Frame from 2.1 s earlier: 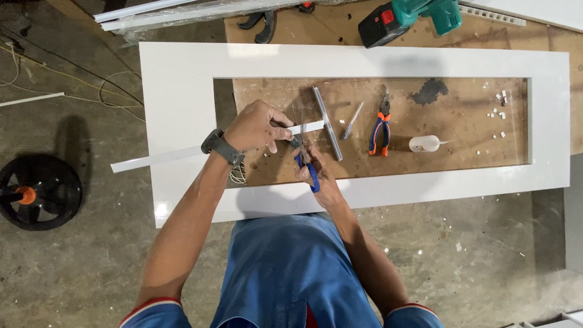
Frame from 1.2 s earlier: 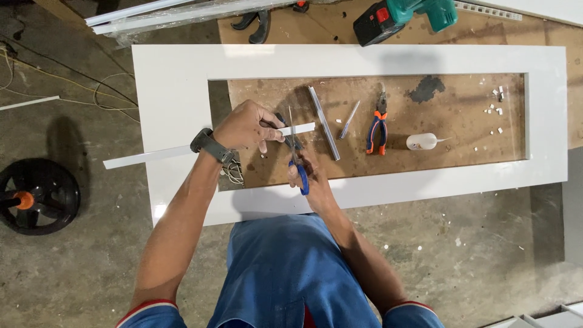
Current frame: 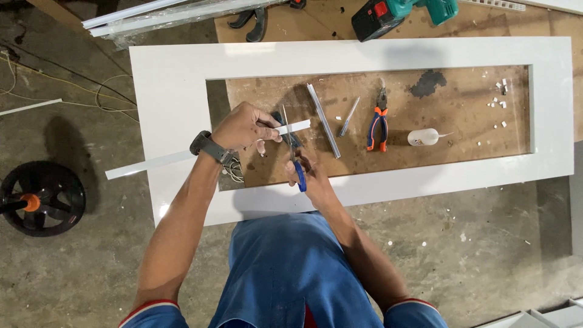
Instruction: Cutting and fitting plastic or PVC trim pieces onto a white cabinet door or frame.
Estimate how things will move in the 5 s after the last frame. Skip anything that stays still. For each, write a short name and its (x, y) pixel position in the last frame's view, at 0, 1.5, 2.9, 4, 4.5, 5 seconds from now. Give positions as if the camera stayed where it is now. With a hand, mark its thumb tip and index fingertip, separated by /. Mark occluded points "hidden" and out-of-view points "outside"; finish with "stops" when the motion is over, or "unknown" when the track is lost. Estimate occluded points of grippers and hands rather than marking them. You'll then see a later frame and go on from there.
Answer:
white PVC trim strip: (187, 155) (186, 155) (186, 159) (218, 160) (231, 143) (234, 145)
blue-handled scissors: (293, 153) (293, 154) (292, 157) (326, 132) (323, 125) (323, 125)
left hand: (277, 135)/(280, 130) (276, 136)/(277, 134) (273, 137)/(275, 136) (223, 120)/(228, 112) (201, 86)/(209, 90) (237, 174)/(241, 174)
right hand: (286, 164)/(286, 159) (283, 167)/(285, 162) (279, 169)/(287, 170) (302, 159)/(316, 143) (235, 169)/(237, 163) (237, 133)/(223, 134)

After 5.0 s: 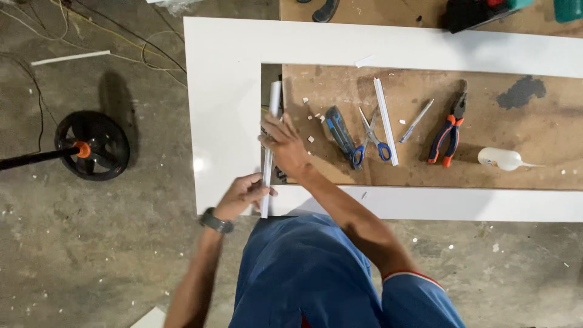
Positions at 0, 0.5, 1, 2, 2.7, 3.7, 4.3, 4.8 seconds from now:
white PVC trim strip: (269, 153) (271, 147) (268, 135) (266, 126) (269, 126) (273, 131) stops
left hand: (267, 188)/(271, 185) (271, 179)/(272, 171) (229, 186)/(209, 174) (212, 170)/(197, 166) (215, 170)/(201, 169) (212, 174)/(209, 183) stops
right hand: (273, 138)/(259, 138) (267, 127)/(267, 118) (266, 121)/(269, 106) (266, 115)/(270, 93) (269, 115)/(272, 96) (271, 118)/(272, 96) (273, 119)/(271, 93) (269, 115)/(272, 92)

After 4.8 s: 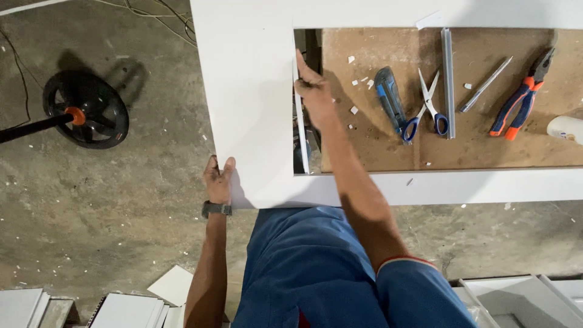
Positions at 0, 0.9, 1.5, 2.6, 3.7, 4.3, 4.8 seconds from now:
white PVC trim strip: (299, 108) (295, 104) hidden (304, 102) (321, 110) (322, 114) (328, 120)
white cabinet door frame: (251, 100) (249, 96) (264, 121) (267, 105) (276, 99) (279, 106) (278, 110)
left hand: (233, 159)/(229, 163) (234, 148)/(228, 138) (227, 104)/(238, 102) (315, 154)/(317, 153) (325, 167)/(322, 162) (325, 162)/(327, 163) (331, 163)/(333, 166)
right hand: (295, 85)/(298, 52) (294, 89)/(297, 62) (302, 77)/(305, 59) (323, 186)/(318, 177) (320, 183)/(308, 177) (324, 185)/(310, 178) (326, 187)/(316, 177)

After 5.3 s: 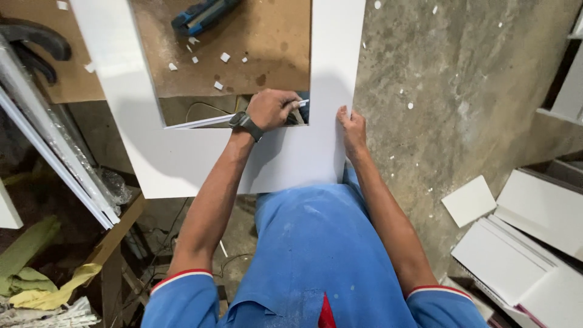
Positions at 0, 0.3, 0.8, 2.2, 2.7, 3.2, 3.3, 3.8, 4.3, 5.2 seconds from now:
white PVC trim strip: (230, 118) (223, 101) (168, 161) (179, 194) (181, 195) (179, 194) (180, 193) (181, 191) (181, 181) (183, 178)
blue-handled scissors: hidden hidden hidden (224, 179) (226, 188) (223, 187) (225, 187) (208, 194) (225, 184) (228, 181)
white cabinet door frame: (228, 160) (236, 170) (213, 176) stops
left hand: (298, 104)/(301, 101) (283, 74)/(283, 70) (210, 112)/(206, 97) (245, 149)/(247, 135) (246, 153)/(251, 141) (245, 153)/(249, 148) (244, 153)/(249, 149) (246, 151)/(251, 144) (251, 145)/(253, 141) (254, 142)/(258, 137)
right hand: (341, 106)/(332, 114) (332, 116)/(335, 120) outside (267, 185)/(260, 166) (266, 185)/(260, 168) (269, 187)/(261, 167) (268, 183)/(261, 167) (264, 193)/(259, 170) (268, 185)/(270, 168) (272, 182)/(272, 166)

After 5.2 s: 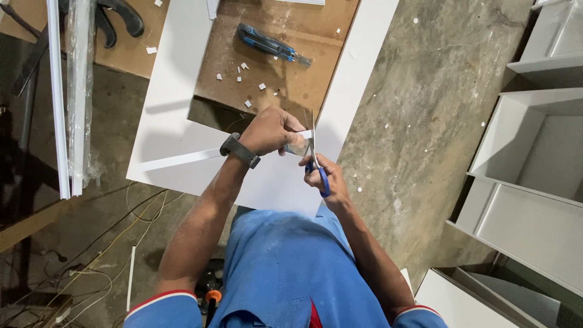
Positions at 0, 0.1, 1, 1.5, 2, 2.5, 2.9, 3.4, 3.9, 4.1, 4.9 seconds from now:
white PVC trim strip: (219, 152) (218, 152) (214, 147) (216, 147) (214, 146) (173, 146) (197, 119) (196, 126) (173, 114) (169, 109) (162, 116)
blue-handled scissors: (314, 157) (314, 156) (318, 158) (320, 157) (318, 153) (289, 42) (239, 18) stops
white cabinet door frame: (237, 166) (237, 166) (237, 166) (237, 166) (237, 166) (237, 166) (237, 166) (237, 166) (110, 152) (127, 150) (132, 158)
left hand: (302, 139)/(303, 136) (301, 138)/(303, 136) (300, 143)/(299, 138) (300, 140)/(301, 135) (300, 138)/(300, 131) (255, 123)/(255, 117) (255, 120)/(258, 119) (142, 117)/(122, 97) (95, 82)/(35, 59) (91, 80)/(36, 60) (157, 113)/(165, 116)
right hand: (309, 177)/(303, 166) (308, 177)/(303, 166) (311, 180)/(301, 164) (306, 174)/(301, 163) (300, 167)/(300, 167) (263, 54)/(282, 59) (261, 124)/(256, 107) (256, 150)/(249, 141) (198, 129)/(178, 111) (190, 115)/(181, 113) (201, 125)/(195, 124)

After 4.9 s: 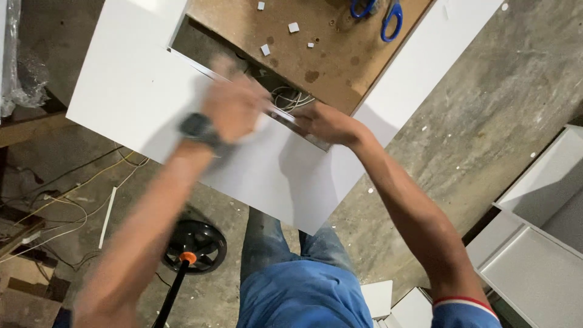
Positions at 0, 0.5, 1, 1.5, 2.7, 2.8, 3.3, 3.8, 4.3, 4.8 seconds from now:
white PVC trim strip: (260, 102) (229, 102) (230, 104) (237, 106) (247, 106) (246, 106) (233, 90) (245, 85) (244, 82) (241, 78)
white cabinet door frame: (223, 141) (205, 150) (203, 149) (212, 151) (242, 152) (245, 151) (203, 133) (208, 127) (207, 124) (211, 131)
left hand: (259, 98)/(266, 103) (315, 140)/(317, 136) (314, 139)/(322, 138) (325, 137)/(330, 135) (181, 63)/(92, 19) (180, 63)/(99, 20) (128, 39)/outside (179, 69)/(175, 56) (335, 126)/(337, 124) (334, 114)/(334, 119)
right hand: (298, 121)/(289, 117) (358, 151)/(344, 148) (363, 149)/(348, 147) (370, 147)/(355, 146) (249, 108)/(243, 99) (248, 109)/(238, 94) (296, 119)/(288, 114) (295, 111)/(295, 108) (375, 122)/(375, 118) (380, 120)/(378, 116)

